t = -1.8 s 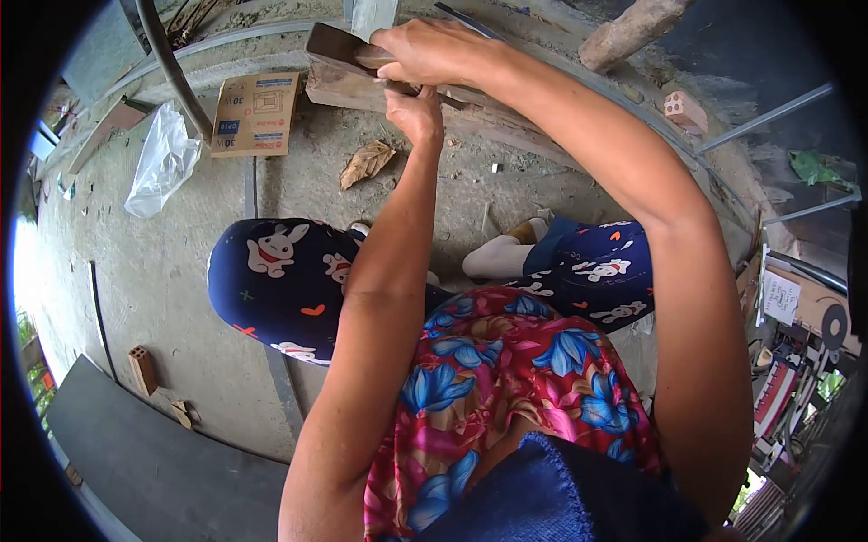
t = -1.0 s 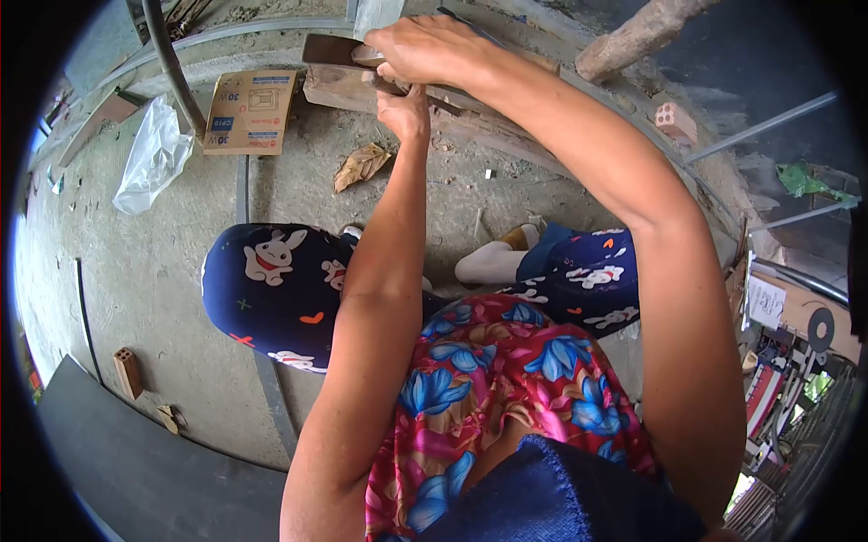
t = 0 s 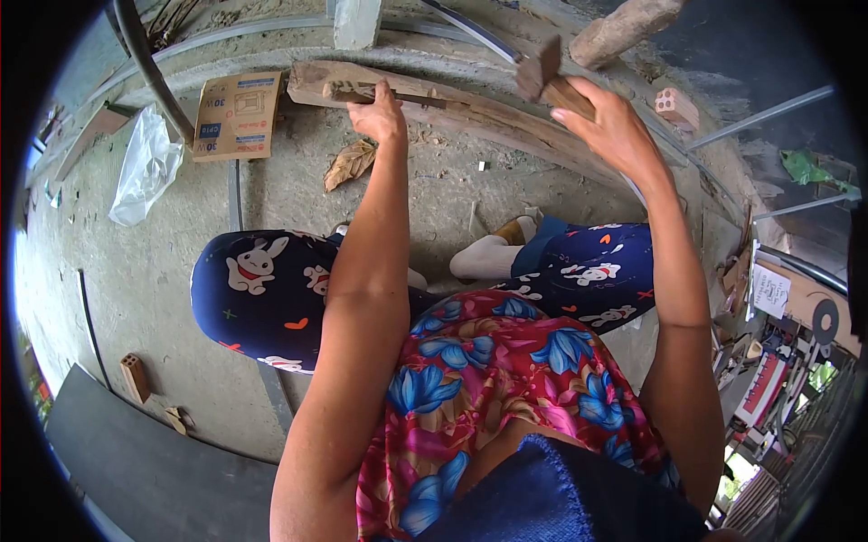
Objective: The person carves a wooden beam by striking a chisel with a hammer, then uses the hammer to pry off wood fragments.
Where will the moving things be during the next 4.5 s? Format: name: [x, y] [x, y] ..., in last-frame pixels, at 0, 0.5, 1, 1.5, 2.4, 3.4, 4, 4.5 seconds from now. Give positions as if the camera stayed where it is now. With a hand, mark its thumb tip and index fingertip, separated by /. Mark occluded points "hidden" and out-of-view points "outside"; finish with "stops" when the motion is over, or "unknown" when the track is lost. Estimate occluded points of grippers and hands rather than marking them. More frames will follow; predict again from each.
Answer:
wooden-handled hammer: [564, 92] [644, 147] [647, 138] [662, 158] [595, 230] [594, 219] [599, 223] [596, 227]
wood chisel: [380, 96] [377, 108] [424, 101] [507, 140] [398, 150] [392, 116] [397, 113] [393, 109]
left hand: [383, 77]/[365, 85] [375, 92]/[353, 105] [438, 85]/[417, 86] [515, 146]/[519, 130] [399, 170]/[410, 146] [385, 142]/[385, 129] [393, 139]/[389, 124] [393, 140]/[386, 119]
right hand: [557, 114]/[565, 90] [634, 164]/[639, 144] [640, 153]/[647, 131] [655, 172]/[662, 156] [580, 237]/[580, 233] [579, 231]/[577, 218] [586, 228]/[584, 224] [587, 226]/[587, 227]

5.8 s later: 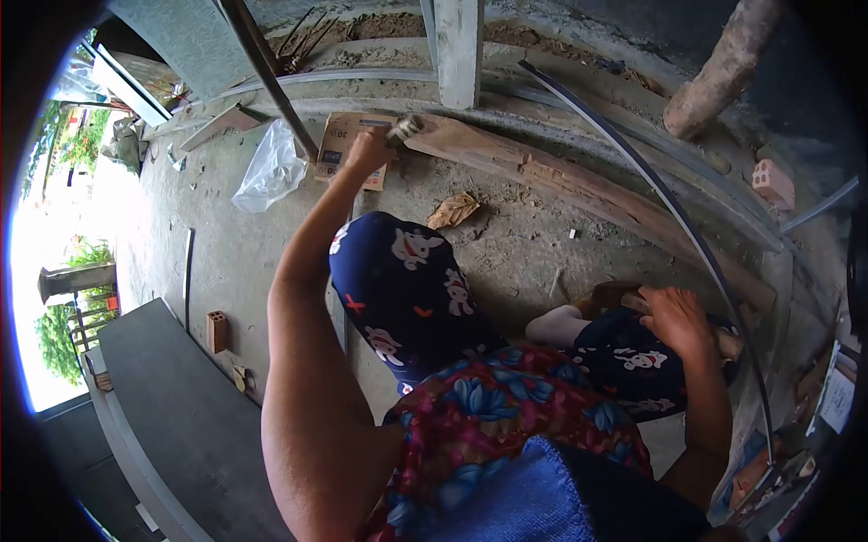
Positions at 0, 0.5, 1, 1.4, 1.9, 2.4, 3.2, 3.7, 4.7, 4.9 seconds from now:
wooden-handled hammer: [643, 305] [641, 293] [643, 294] [645, 288] [643, 284] [549, 274] [554, 271] stops
wood chisel: [385, 140] [401, 135] [410, 150] [405, 195] [409, 191] [407, 172] [414, 162] [413, 189] [386, 199] [375, 182]
long wooden beam: [597, 194] [597, 194] [605, 205] [595, 215] [586, 209] [585, 211] [582, 215] [573, 220] [581, 215] [574, 212]
left hand: [393, 149]/[390, 131] [421, 142]/[429, 113] [427, 163]/[425, 126] [417, 197]/[409, 166] [411, 194]/[410, 167] [418, 182]/[415, 160] [417, 187]/[427, 146] [421, 205]/[421, 160] [400, 204]/[399, 176] [394, 185]/[380, 170]
right hand: [647, 322]/[651, 303] [642, 308]/[643, 285] [645, 309]/[647, 284] [645, 306]/[647, 276] [645, 302]/[646, 274] [536, 271]/[538, 267] [609, 247]/[616, 202] [604, 251]/[615, 207] [532, 272]/[532, 261] [534, 265]/[533, 261]

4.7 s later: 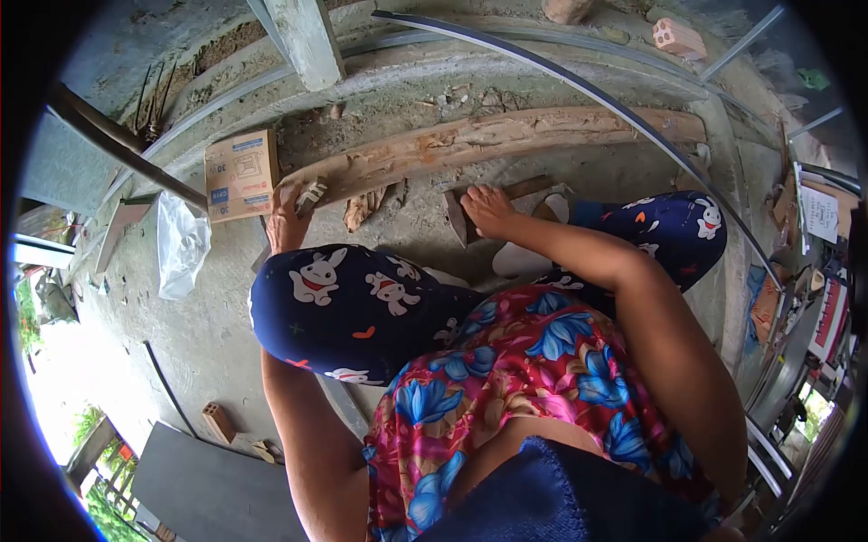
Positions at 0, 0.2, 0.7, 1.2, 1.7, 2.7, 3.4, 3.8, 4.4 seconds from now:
wooden-handled hammer: [486, 201] [486, 199] [466, 207] [510, 116] [517, 125] [530, 125] [504, 136] [521, 135] [506, 132]
wood chisel: [296, 213] [276, 203] [215, 158] [401, 131] [412, 144] [407, 127] [406, 134] [414, 126] [406, 132]
left hand: [312, 211]/[297, 184] [295, 196]/[276, 188] [229, 146]/[233, 148] [422, 130]/[406, 118] [433, 138]/[426, 118] [417, 123]/[414, 106] [421, 130]/[419, 111] [429, 120]/[427, 104] [420, 125]/[420, 106]
right hand: [472, 212]/[468, 202] [471, 205]/[469, 201] [464, 224]/[463, 207] [485, 114]/[487, 110] [492, 111]/[497, 129] [504, 113]/[503, 124] [476, 125]/[485, 143] [491, 117]/[500, 138] [483, 121]/[487, 133]

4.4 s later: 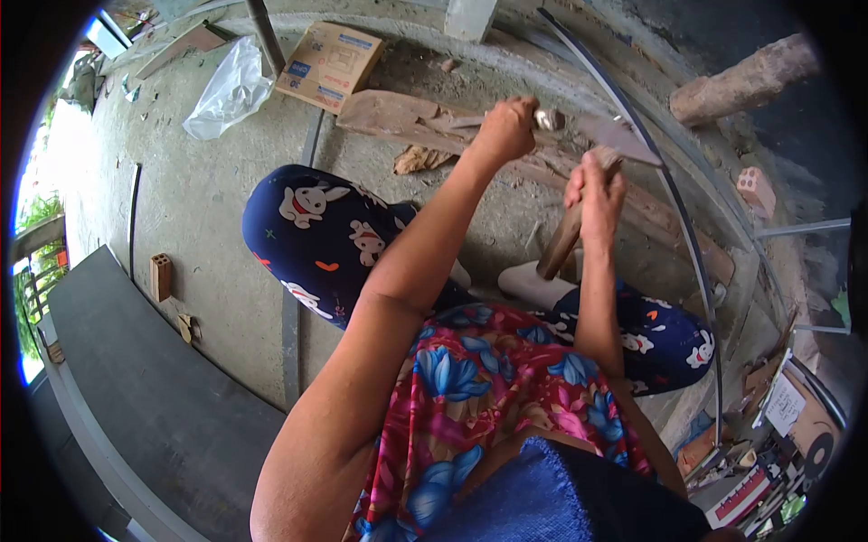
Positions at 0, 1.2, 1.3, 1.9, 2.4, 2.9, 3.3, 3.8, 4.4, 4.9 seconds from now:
wooden-handled hammer: [591, 176] [590, 174] [599, 176] [618, 178] [589, 178] [582, 182] [632, 192] [607, 193] [631, 197] [614, 196]
wood chisel: [509, 121] [514, 119] [515, 119] [518, 123] [518, 125] [508, 125] [529, 130] stops
left hand: [525, 123]/[535, 108] [535, 125]/[543, 109] [532, 125]/[540, 109] [534, 126]/[542, 112] [538, 129]/[546, 118] [524, 129]/[537, 113] [546, 136]/[558, 121] stops
right hand: [587, 155]/[583, 167] [581, 151]/[583, 164] [595, 152]/[594, 164] [615, 148]/[609, 169] [585, 155]/[582, 170] [574, 161]/[572, 173] [631, 163]/[624, 185] [600, 167]/[598, 178] [634, 174]/[625, 185] [615, 170]/[607, 182]

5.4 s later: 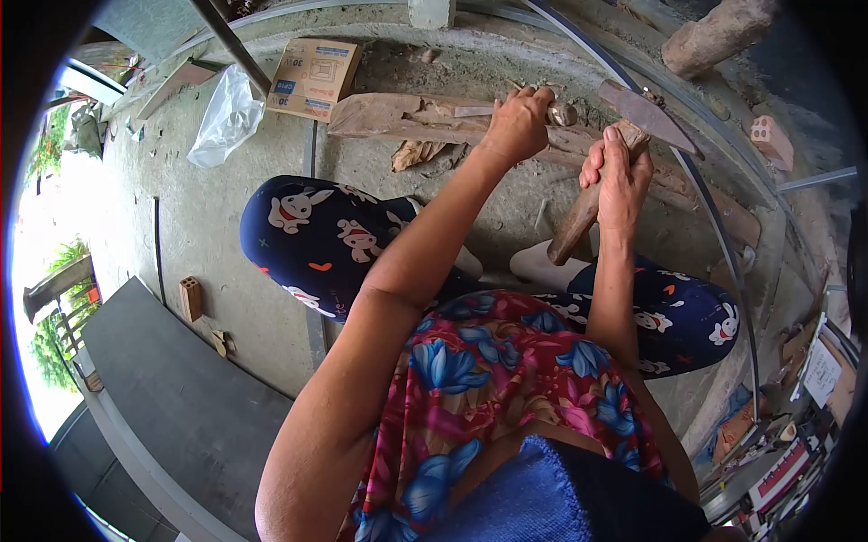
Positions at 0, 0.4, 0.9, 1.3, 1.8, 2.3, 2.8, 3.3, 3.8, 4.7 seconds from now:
wooden-handled hammer: [616, 152] [591, 159] [583, 163] [628, 158] [619, 164] [589, 169] [593, 175] [584, 174] [632, 177] [664, 195]
wood chisel: [515, 112] [515, 117] [496, 114] [519, 118] [520, 120] [519, 130] [517, 130] [488, 123] [529, 132] [539, 129]
left hand: [539, 118]/[549, 102] [535, 124]/[550, 104] [524, 117]/[531, 103] [541, 128]/[552, 107] [543, 127]/[554, 111] [542, 140]/[553, 124] [541, 137]/[551, 124] [516, 132]/[524, 115] [554, 141]/[563, 125] [565, 135]/[559, 127]
right hand: [611, 129]/[606, 140] [584, 137]/[584, 148] [573, 139]/[571, 151] [625, 131]/[615, 150] [610, 138]/[607, 150] [575, 144]/[576, 158] [586, 148]/[585, 161] [573, 151]/[571, 163] [624, 152]/[619, 162] [663, 164]/[658, 165]

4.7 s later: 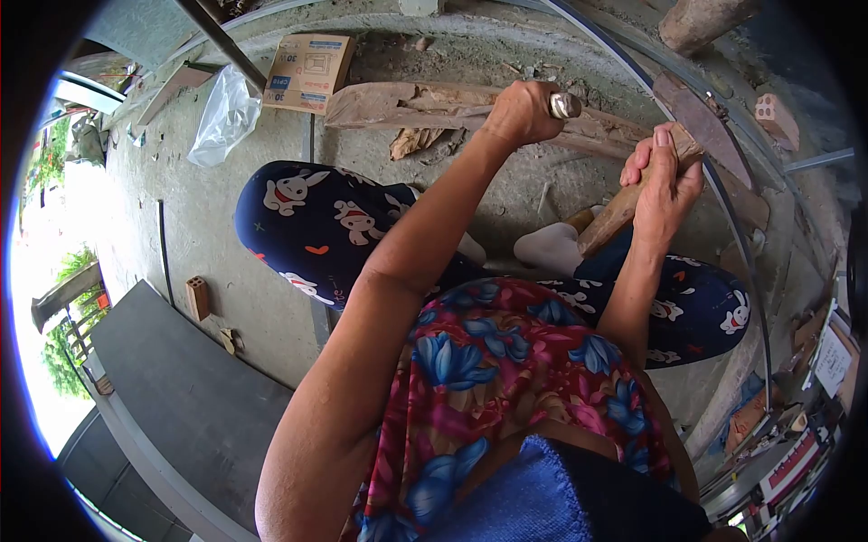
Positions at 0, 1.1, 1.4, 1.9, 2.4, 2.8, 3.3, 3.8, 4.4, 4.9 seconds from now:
wooden-handled hammer: [665, 163] [631, 153] [635, 157] [637, 159] [644, 157] [652, 162] [644, 156] [642, 156] [602, 150] [635, 154]
right hand: [661, 130]/[656, 132] [623, 126]/[618, 139] [625, 129]/[619, 141] [631, 128]/[624, 136] [641, 123]/[630, 133] [648, 131]/[636, 134] [641, 130]/[630, 130] [639, 125]/[628, 131] [594, 123]/[590, 140] [625, 125]/[618, 142]

